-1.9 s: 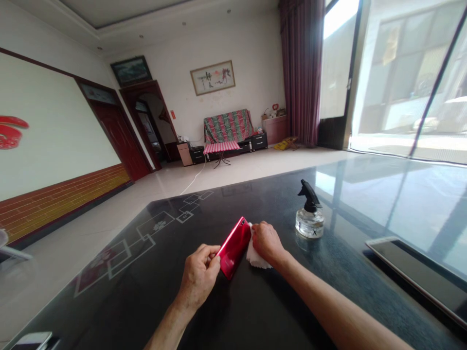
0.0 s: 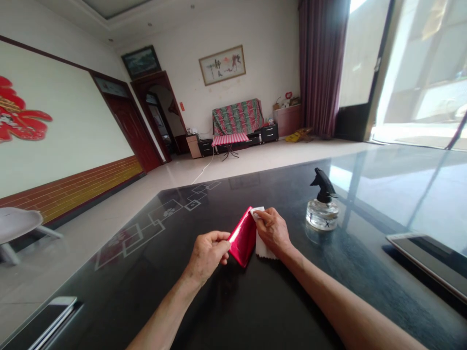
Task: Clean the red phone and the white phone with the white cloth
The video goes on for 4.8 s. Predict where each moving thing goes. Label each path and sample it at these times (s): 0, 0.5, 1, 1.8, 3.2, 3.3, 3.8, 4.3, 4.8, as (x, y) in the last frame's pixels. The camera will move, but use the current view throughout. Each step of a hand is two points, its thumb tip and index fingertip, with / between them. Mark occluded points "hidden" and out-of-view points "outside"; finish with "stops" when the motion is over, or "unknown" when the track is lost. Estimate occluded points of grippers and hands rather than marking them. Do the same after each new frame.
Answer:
red phone: (243, 238) (241, 237) (229, 240) (222, 248) (241, 232) (239, 232) (226, 234) stops
white cloth: (263, 244) (267, 238) (272, 239) (269, 243) (278, 233) (273, 232) (253, 227) (250, 227) (243, 228)
left hand: (231, 244)/(233, 239) (222, 244)/(227, 238) (205, 238)/(209, 236) (198, 240)/(200, 240) (220, 247)/(221, 244) (220, 248)/(222, 247) (213, 228)/(214, 225) (217, 209)/(218, 211) (216, 212)/(217, 209)
right hand: (258, 216)/(253, 217) (267, 214)/(259, 210) (272, 213)/(264, 211) (264, 216)/(256, 216) (255, 203)/(246, 198) (250, 202)/(240, 197) (230, 200)/(223, 198) (227, 202)/(220, 201) (222, 200)/(222, 198)

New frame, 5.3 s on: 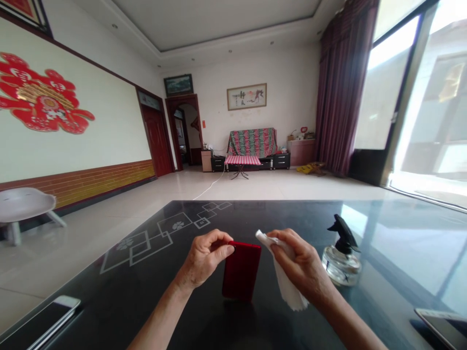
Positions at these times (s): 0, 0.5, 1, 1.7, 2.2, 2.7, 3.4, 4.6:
white cloth: (287, 281) (289, 295) (293, 296) (314, 298) (299, 304) (311, 315) (315, 311) (283, 285)
left hand: (232, 248)/(232, 247) (237, 250)/(236, 250) (238, 249)/(239, 249) (240, 250)/(241, 252) (241, 251)/(241, 253) (242, 253)/(242, 255) (241, 252)/(240, 254) (236, 247)/(236, 250)
right hand: (275, 245)/(267, 240) (268, 253)/(259, 249) (272, 253)/(261, 251) (288, 249)/(273, 247) (275, 255)/(260, 255) (284, 259)/(271, 265) (289, 261)/(273, 267) (272, 251)/(256, 249)

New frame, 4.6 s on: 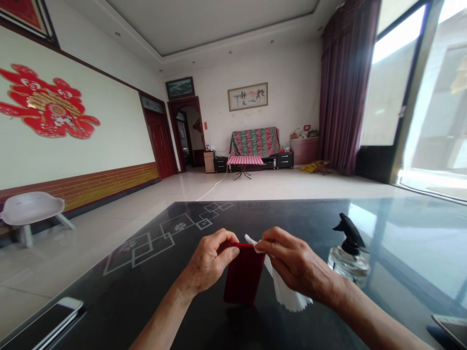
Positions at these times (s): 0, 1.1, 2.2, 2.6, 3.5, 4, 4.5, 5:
white cloth: (285, 288) (294, 293) (300, 299) (275, 284) (265, 293) (262, 294) (254, 253) (258, 242)
left hand: (237, 248)/(237, 252) (242, 251)/(242, 252) (241, 251)/(240, 252) (238, 248)/(236, 249) (231, 242)/(231, 242) (234, 242)/(231, 244) (237, 244)/(236, 244) (240, 246)/(241, 245)
right hand: (274, 253)/(256, 251) (277, 248)/(265, 244) (280, 251)/(270, 254) (269, 254)/(258, 254) (258, 266)/(246, 263) (255, 265)/(243, 261) (253, 268)/(243, 262) (255, 259)/(245, 255)

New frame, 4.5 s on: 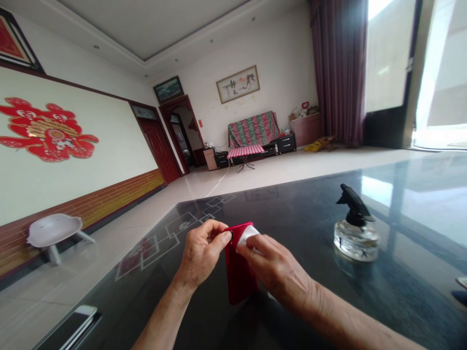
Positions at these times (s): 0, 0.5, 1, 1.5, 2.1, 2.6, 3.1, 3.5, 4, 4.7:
white cloth: (249, 239) (250, 228) (251, 221) (249, 229) (252, 228) (253, 226) (250, 232) (249, 241) (253, 224) (285, 285)
right hand: (249, 255)/(238, 250) (247, 246)/(237, 243) (249, 246)/(238, 241) (246, 254)/(235, 246) (250, 248)/(237, 242) (250, 251)/(238, 247) (247, 251)/(237, 248) (246, 262)/(237, 259) (250, 251)/(239, 247) (265, 238)/(253, 237)

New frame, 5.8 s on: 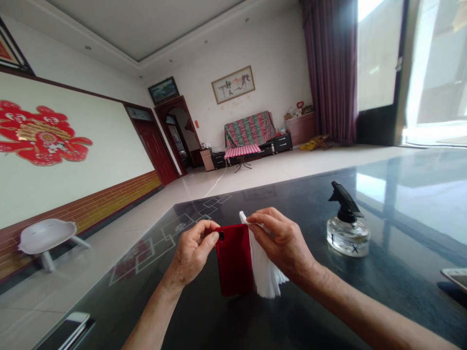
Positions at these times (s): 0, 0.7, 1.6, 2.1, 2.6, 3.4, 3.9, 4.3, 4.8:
red phone: (235, 260) (232, 260) (224, 263) (224, 263) (225, 264) (225, 265) (227, 268) (223, 287) (241, 299)
white cloth: (264, 266) (257, 271) (262, 270) (269, 299) (248, 303) (250, 309) (269, 327) (276, 333) outside
left hand: (217, 234)/(219, 233) (215, 233)/(220, 228) (207, 235)/(214, 233) (206, 236)/(212, 234) (207, 234)/(212, 231) (207, 233)/(212, 230) (208, 237)/(211, 232) (197, 267)/(197, 265) (208, 275)/(209, 272)
right hand: (253, 225)/(247, 224) (248, 233)/(243, 233) (238, 234)/(239, 235) (240, 258)/(239, 260) (232, 256)/(231, 253) (232, 265)/(233, 256) (243, 277)/(236, 276) (245, 283)/(234, 283) (279, 314)/(265, 330)

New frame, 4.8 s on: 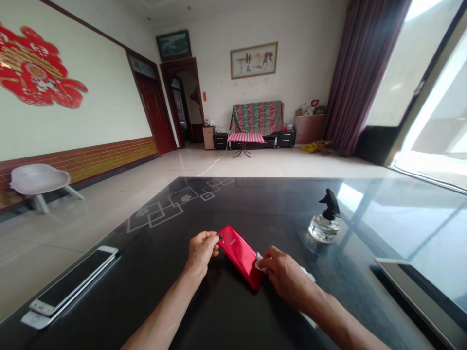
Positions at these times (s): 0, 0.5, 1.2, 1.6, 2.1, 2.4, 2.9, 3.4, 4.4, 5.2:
red phone: (242, 256) (239, 240) (245, 232) (242, 230) (244, 232) (244, 233) (245, 233) (245, 231) (250, 231) (250, 236)
white cloth: (299, 292) (298, 266) (266, 252) (255, 249) (258, 259) (252, 241) (257, 250) (257, 251) (265, 259) (269, 255)
left hand: (219, 237)/(219, 235) (220, 221)/(220, 217) (232, 210)/(232, 208) (233, 211)/(236, 210) (234, 211)/(237, 209) (237, 212)/(241, 211) (240, 214)/(244, 212) (239, 213)/(242, 211) (248, 220)/(248, 210) (243, 219)/(241, 202)
right hand: (269, 266)/(257, 274) (272, 261)/(260, 267) (257, 220)/(252, 218) (249, 218)/(245, 214) (249, 231)/(243, 231) (250, 218)/(244, 216) (249, 222)/(250, 211) (249, 224)/(246, 214) (250, 236)/(251, 221) (256, 234)/(246, 228)

